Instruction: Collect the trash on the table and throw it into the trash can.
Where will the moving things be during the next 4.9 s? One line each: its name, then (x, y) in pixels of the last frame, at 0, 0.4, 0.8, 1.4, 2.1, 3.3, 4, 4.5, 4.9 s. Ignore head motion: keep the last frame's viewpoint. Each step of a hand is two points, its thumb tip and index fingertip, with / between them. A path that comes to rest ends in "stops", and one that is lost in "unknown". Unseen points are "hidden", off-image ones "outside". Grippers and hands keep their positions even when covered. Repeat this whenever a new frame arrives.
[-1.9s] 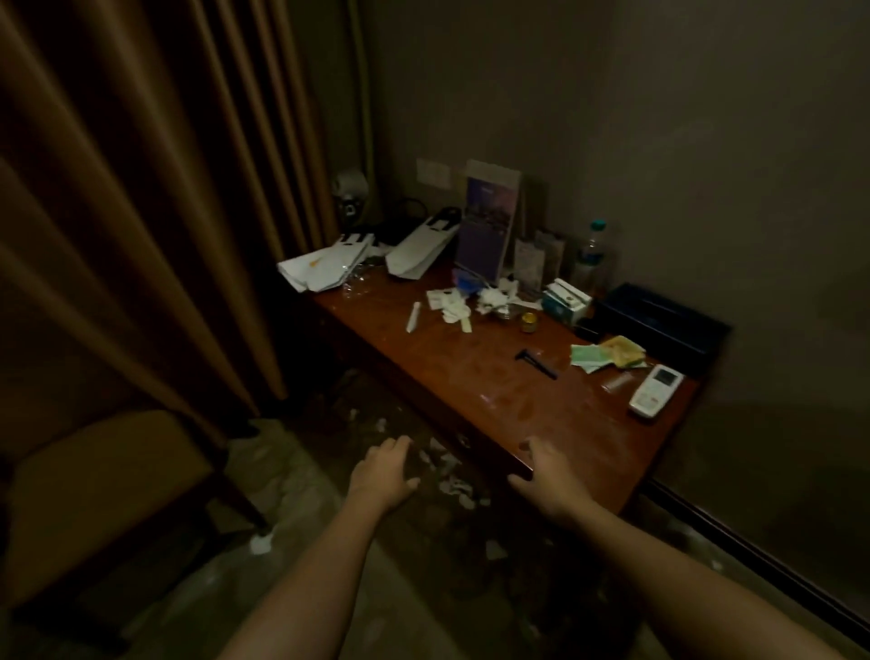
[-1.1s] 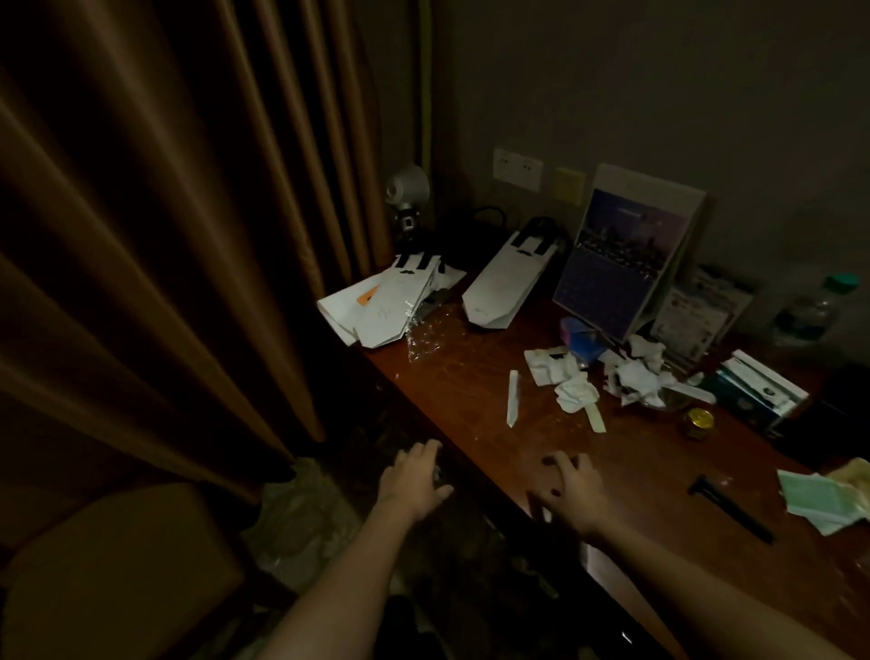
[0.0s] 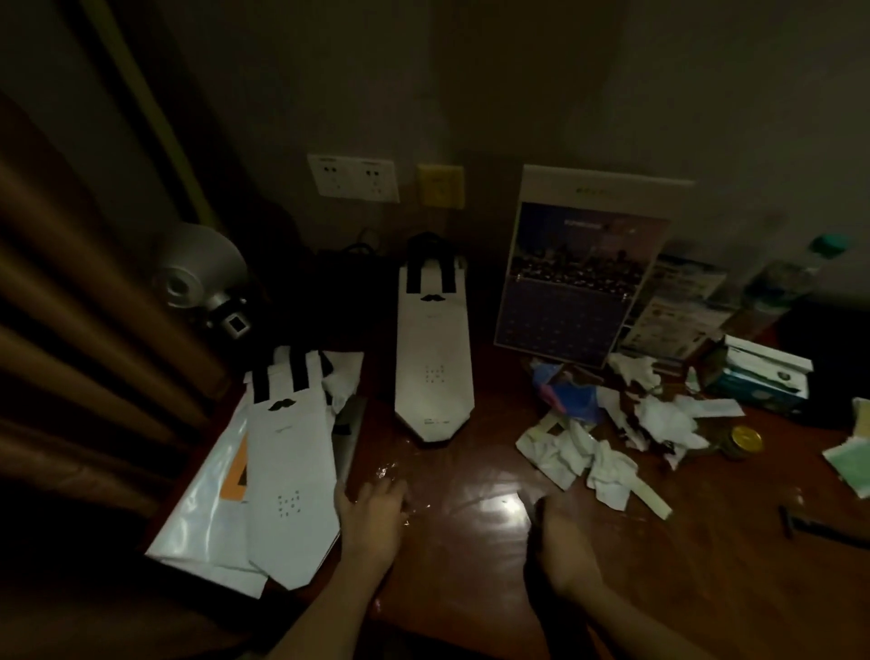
clear crinkled plastic wrapper: (393, 486) (458, 469) hidden hidden hidden hidden hidden hidden hidden
blue wrapper bunched with white paper: (567, 395) (567, 395) (567, 395) (594, 391) (553, 428) (531, 427) (541, 400) (533, 416) (543, 440)
bunch of crumpled tissues and paper strips: (587, 464) (573, 454) (585, 463) (616, 449) (595, 455) (561, 431) (562, 419) (564, 430) (592, 451)
left hand: (402, 504)/(409, 484) (455, 529)/(454, 510) (550, 467)/(555, 455) (553, 488)/(608, 406) (545, 442)/(547, 424) (523, 437)/(512, 378) (535, 403)/(534, 345) (528, 408)/(540, 370) (528, 423)/(528, 422)
right hand: (543, 524)/(536, 521) (592, 495)/(589, 489) (624, 490)/(613, 487) (626, 467)/(649, 398) (613, 470)/(608, 436) (574, 439)/(588, 371) (564, 433)/(594, 351) (562, 437)/(587, 399) (604, 508)/(602, 460)

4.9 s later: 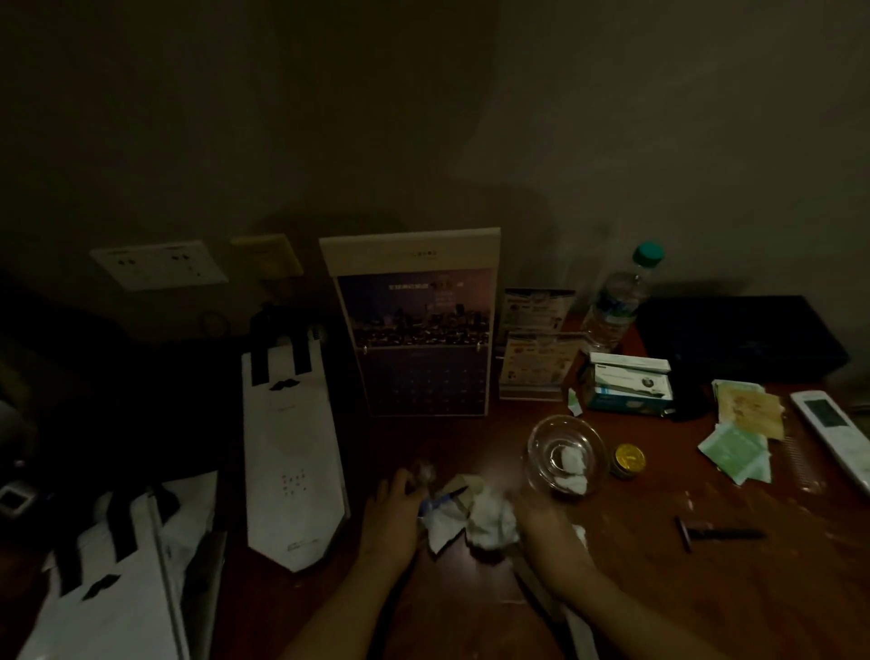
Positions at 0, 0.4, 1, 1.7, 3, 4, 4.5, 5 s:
blue wrapper bunched with white paper: (443, 514) (468, 527) (473, 521) (525, 589) (698, 640) outside outside outside
bunch of crumpled tissues and paper strips: (491, 518) (545, 485) (547, 495) (583, 582) outside outside outside outside
left hand: (422, 504)/(423, 499) (452, 511)/(457, 497) (455, 509)/(449, 499) (502, 568)/(507, 552) (666, 622)/(671, 582) outside outside outside
right hand: (513, 586)/(502, 528) (550, 484)/(551, 445) (572, 497)/(551, 480) (600, 637)/(585, 609) outside outside outside outside

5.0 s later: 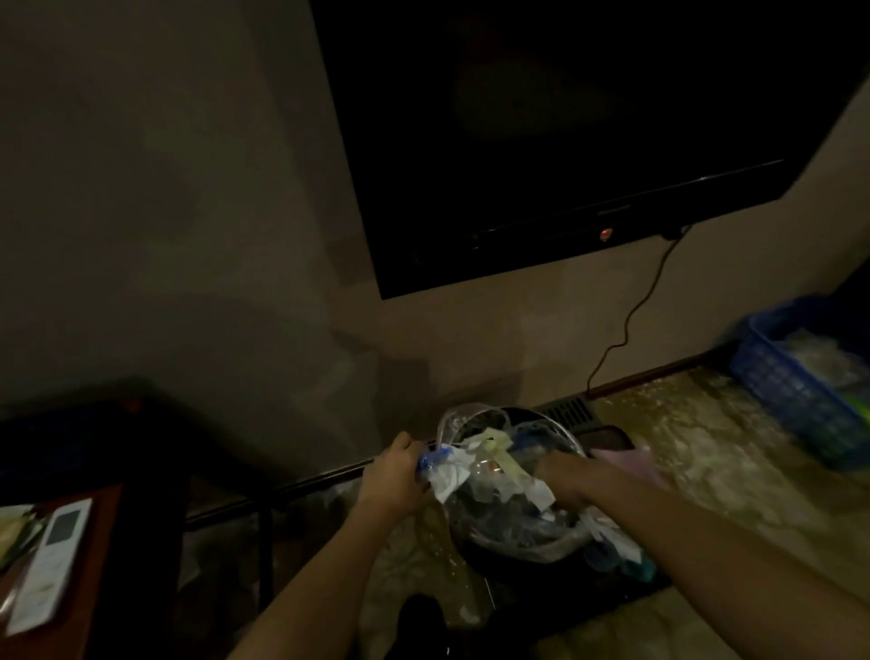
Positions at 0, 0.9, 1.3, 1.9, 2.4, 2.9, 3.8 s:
blue wrapper bunched with white paper: (444, 468) (476, 451) (523, 472) (518, 462) (518, 465) (518, 465) hidden
bunch of crumpled tissues and paper strips: (517, 474) (514, 482) (546, 493) (533, 473) (554, 491) (554, 491) hidden
left hand: (432, 469)/(425, 456) (459, 444)/(466, 425) (508, 481)/(508, 434) (520, 480)/(518, 410) (514, 478)/(501, 406) (394, 517)/(374, 461) outside
right hand: (542, 499)/(528, 473) (503, 506)/(520, 437) (526, 505)/(549, 445) (505, 466)/(541, 430) (525, 484)/(546, 421) (430, 524)/(428, 457) outside

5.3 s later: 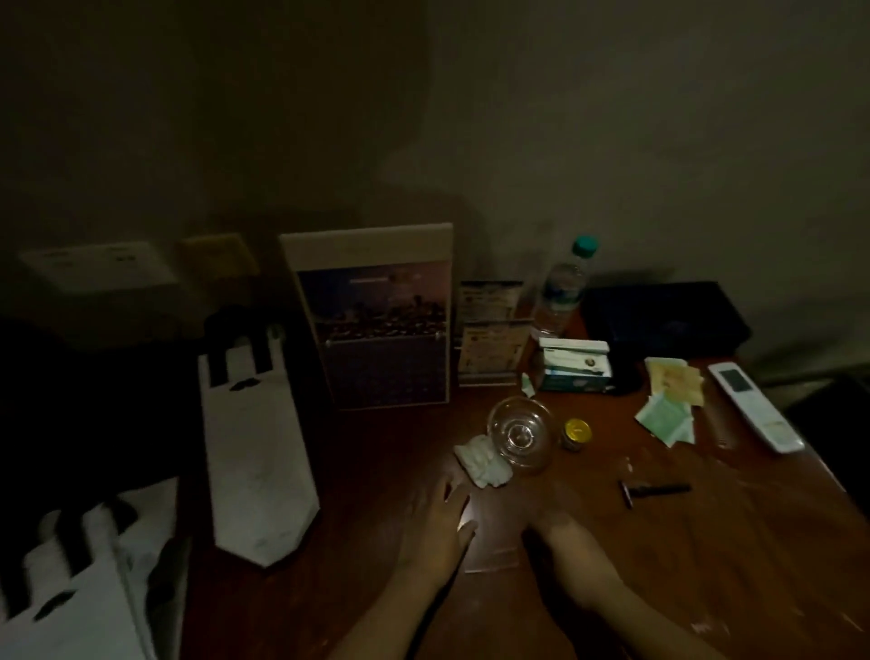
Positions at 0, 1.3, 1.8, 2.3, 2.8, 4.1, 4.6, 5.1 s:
white paper bag with black handles and mustache print: (68, 599) (68, 599) (68, 599) (68, 599) (68, 599) (171, 638) (181, 631) (266, 623)
white paper bag with black handles and mustache print: (257, 452) (257, 452) (257, 452) (257, 452) (257, 452) (255, 443) (273, 462) (218, 541)
crumpled white tissue: (483, 461) (444, 450) (445, 473) (356, 552) hidden (62, 642) (81, 630) (92, 609)
small white tissue scrap: hidden hidden hidden hidden hidden (159, 540) (241, 541) (180, 612)
left hand: (475, 517)/(472, 477) (446, 442)/(439, 423) (443, 455)/(441, 438) (350, 554)/(356, 535) outside (94, 622)/(34, 610) (98, 615)/(51, 603) (132, 566)/(145, 552)
right hand: (530, 534)/(532, 544) (531, 392)/(523, 387) (540, 394)/(533, 388) (452, 536)/(453, 543) (321, 624)/(329, 630) (230, 499)/(259, 453) (273, 523)/(303, 502) (268, 563)/(273, 548)

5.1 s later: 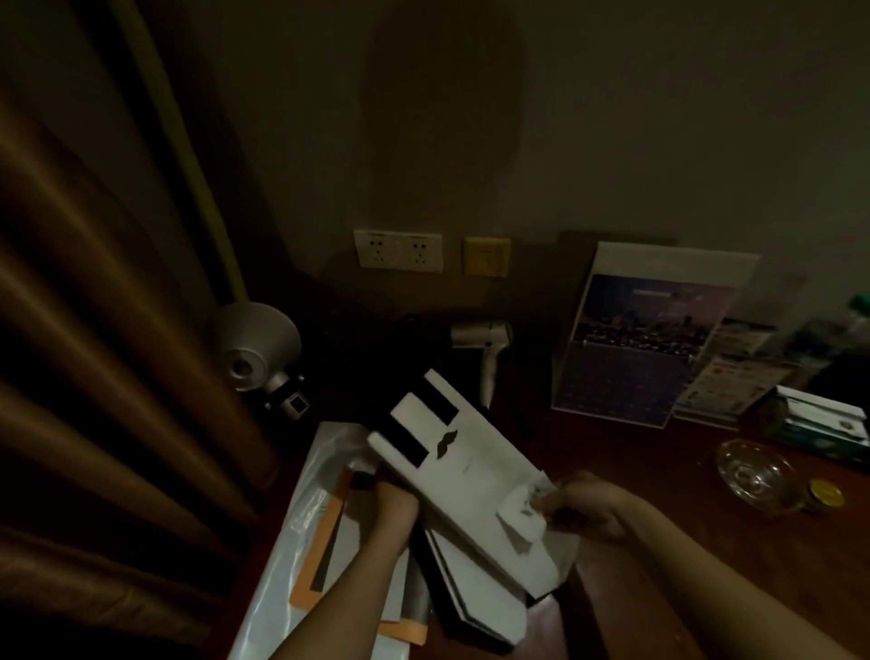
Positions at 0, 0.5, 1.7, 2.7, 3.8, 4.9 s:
white paper bag with black handles and mustache print: (469, 578) (456, 588) (687, 638) outside outside outside
white paper bag with black handles and mustache print: (476, 483) (483, 524) (807, 649) outside outside outside
crumpled white tissue: (376, 505) (397, 488) (684, 498) outside outside outside
small white tissue scrap: (523, 513) (512, 545) (857, 609) outside outside hidden
left hand: (402, 482)/(401, 477) (433, 484)/(416, 489) (709, 530)/(698, 500) outside outside outside
right hand: (534, 512)/(529, 503) (518, 546)/(518, 537) outside/(866, 582) unknown

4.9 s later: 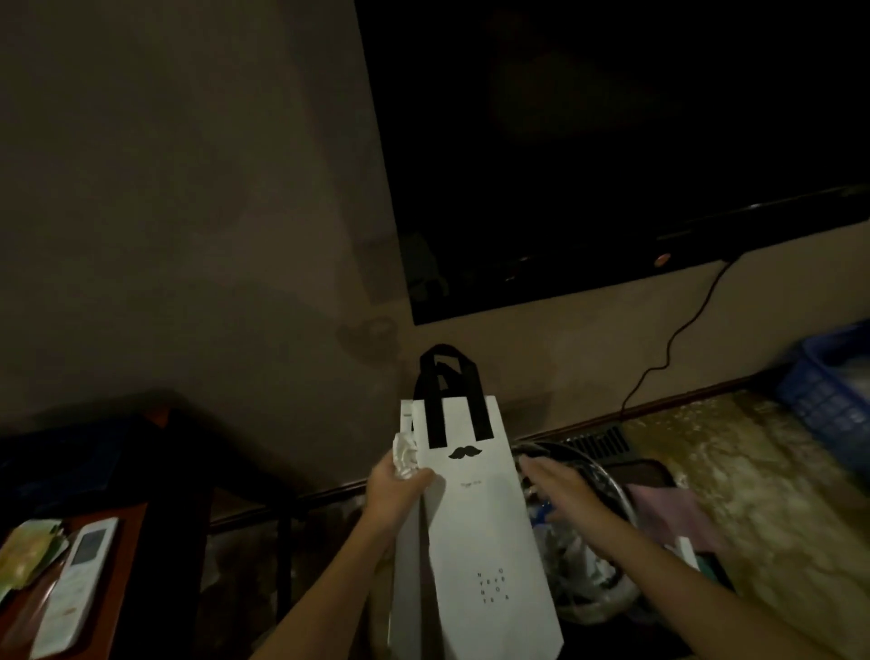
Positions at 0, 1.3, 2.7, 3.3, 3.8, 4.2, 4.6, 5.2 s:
white paper bag with black handles and mustache print: (409, 551) (441, 516) (450, 536) (534, 441) (532, 489) (539, 495) (540, 489) (547, 496)
white paper bag with black handles and mustache print: (484, 538) (591, 472) (604, 474) stops
crumpled white tissue: (404, 455) (418, 436) (418, 463) (387, 492) (421, 509) (471, 501) (510, 510) (477, 511)
left hand: (429, 473)/(423, 452) (424, 439)/(421, 437) (430, 465)/(430, 458) (391, 493)/(386, 484) (425, 513)/(414, 503) (475, 515)/(463, 496) (519, 529)/(524, 500) (488, 513)/(490, 498)
right hand: (518, 466)/(515, 470) (620, 481)/(616, 496) (464, 494)/(466, 482) (553, 434)/(559, 451) (554, 482)/(552, 493) (566, 508)/(571, 505) (585, 515)/(587, 501) (567, 515)/(565, 510)

